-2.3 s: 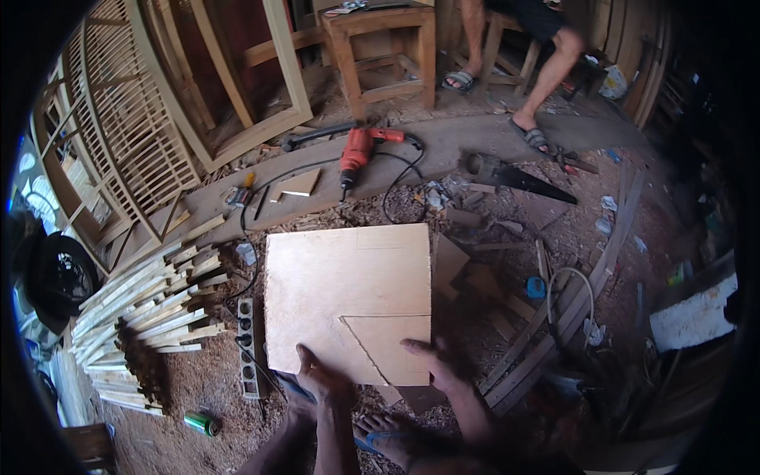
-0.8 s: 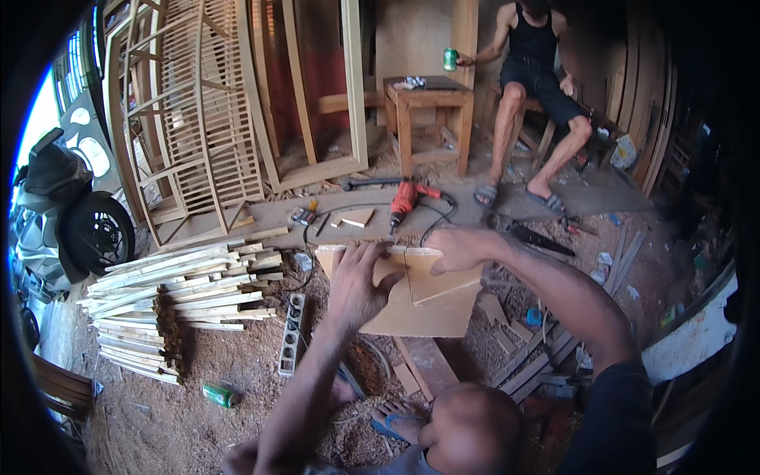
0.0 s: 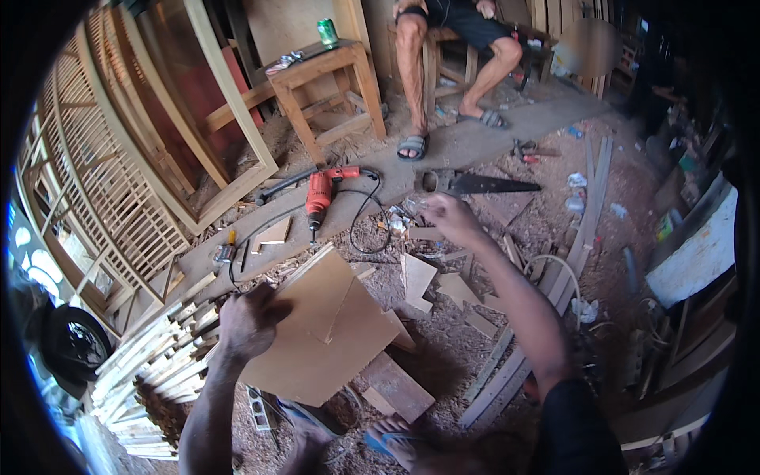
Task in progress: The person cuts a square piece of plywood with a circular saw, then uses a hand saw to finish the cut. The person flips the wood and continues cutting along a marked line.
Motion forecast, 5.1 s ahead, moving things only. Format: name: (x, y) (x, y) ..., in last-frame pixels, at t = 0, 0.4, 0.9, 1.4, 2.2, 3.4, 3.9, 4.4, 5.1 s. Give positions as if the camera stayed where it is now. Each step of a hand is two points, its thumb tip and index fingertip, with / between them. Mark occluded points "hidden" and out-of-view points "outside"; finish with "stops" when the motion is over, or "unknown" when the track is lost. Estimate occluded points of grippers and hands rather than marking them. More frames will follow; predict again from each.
large plywood board: (321, 329) (311, 305) (296, 294) (304, 321) (309, 329) (309, 325) (310, 328) (310, 334) (318, 340)
hand saw with wooden handle: (475, 183) (475, 183) (471, 197) (514, 160) (403, 410) (388, 416) (377, 412) (404, 427) (408, 420)
left hand: (287, 308)/(273, 306) (268, 290)/(262, 285) (272, 288)/(261, 286) (287, 284)/(278, 273) (295, 280)/(281, 266) (294, 275)/(278, 263) (298, 277)/(284, 267) (305, 286)/(291, 272) (310, 302)/(297, 281)
right hand: (423, 217)/(424, 208) (425, 209)/(427, 201) (423, 214)/(436, 208) (533, 216)/(528, 214) (458, 467)/(453, 458) outside/(448, 462) outside/(440, 463) outside outside/(463, 464)

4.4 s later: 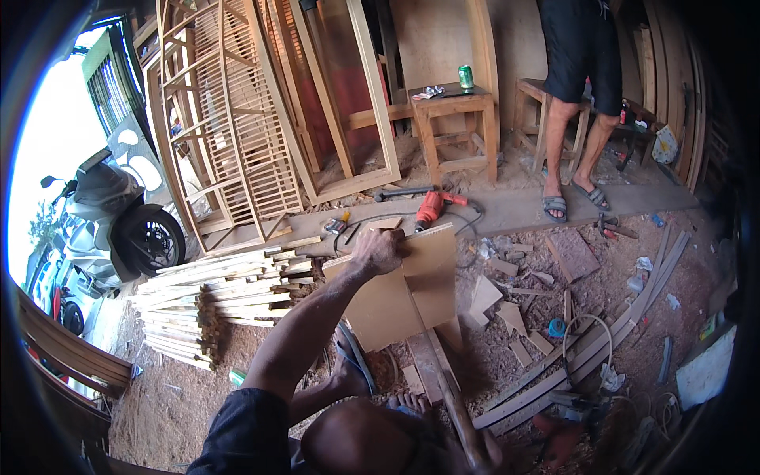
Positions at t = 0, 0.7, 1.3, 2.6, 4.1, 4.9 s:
hand saw with wooden handle: (438, 362) (439, 371) (422, 322) (427, 375) (522, 420) (508, 366)
left hand: (407, 254)/(400, 243) (407, 265)/(403, 248) (391, 251)/(382, 239) (408, 270)/(403, 249) (416, 266)/(410, 236) (409, 264)/(400, 242)
right hand: (451, 449)/(464, 442) (448, 439)/(461, 431) (428, 385)/(440, 377) outside/(468, 461) outside (562, 455)/(552, 447)

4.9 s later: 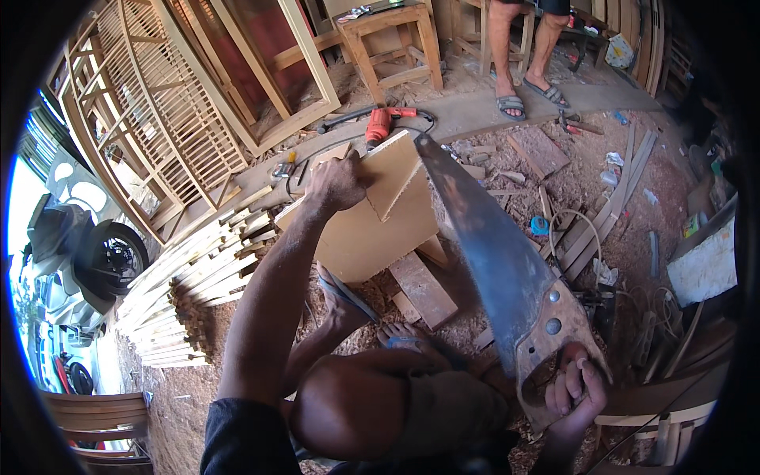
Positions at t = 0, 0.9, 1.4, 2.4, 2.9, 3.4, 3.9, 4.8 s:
large plywood board: (370, 216) (374, 215) (373, 214) (360, 225) (364, 222) (334, 233) (303, 247) (390, 280)
hand saw with wooden handle: (505, 273) (498, 264) (495, 253) (486, 295) (477, 318) (530, 226) (508, 260) (481, 221)
small tapered plywood piece: hidden hidden hidden hidden hidden hidden (236, 254) (334, 262)
left hand: (369, 184)/(353, 164) (366, 188)/(353, 170) (369, 183)/(350, 165) (356, 193)/(340, 175) (346, 190)/(329, 180) (295, 200)/(287, 194) (235, 270)/(238, 271) (328, 274)/(330, 274)
right hand: (589, 364)/(576, 356) (576, 358)/(567, 357) (556, 337)/(554, 348) (521, 323)/(518, 330) (563, 385)/(557, 385) (590, 356)/(580, 372) (478, 332)/(486, 318) (437, 276)/(436, 279)

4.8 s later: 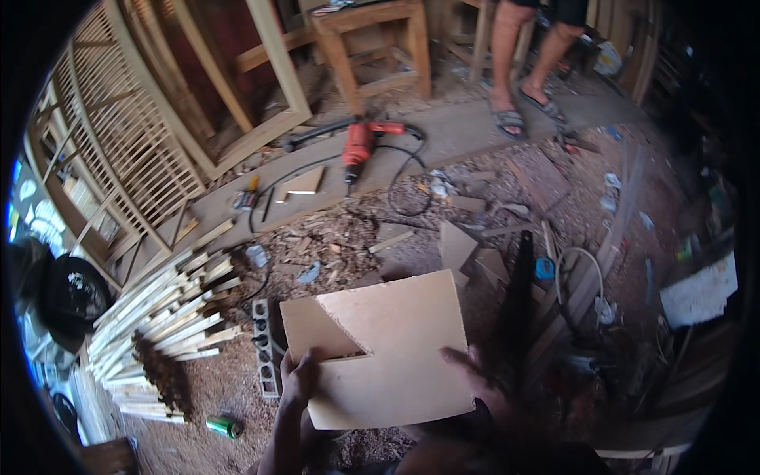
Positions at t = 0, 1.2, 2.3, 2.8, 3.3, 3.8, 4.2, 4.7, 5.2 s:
large plywood board: (386, 354) (424, 230) (401, 229) (387, 235) stops
small tapered plywood piece: (316, 331) (258, 338) (276, 314) (358, 370) (376, 342) (376, 353) (374, 363) (429, 323) (403, 314)
left hand: (311, 348)/(312, 346) (258, 359)/(260, 357) (269, 336)/(268, 329) (340, 374)/(339, 351) (295, 352)/(312, 351) (353, 350)/(355, 343) (361, 351)/(363, 340) (386, 335)/(388, 332) (383, 325)/(383, 325)
right hand: (442, 351)/(439, 349) (439, 248)/(450, 248) (439, 217)/(455, 211) (356, 339)/(347, 322) (403, 336)/(398, 340) (403, 356)/(400, 350) (393, 344)/(386, 331) (443, 311)/(443, 311) (416, 305)/(416, 305)

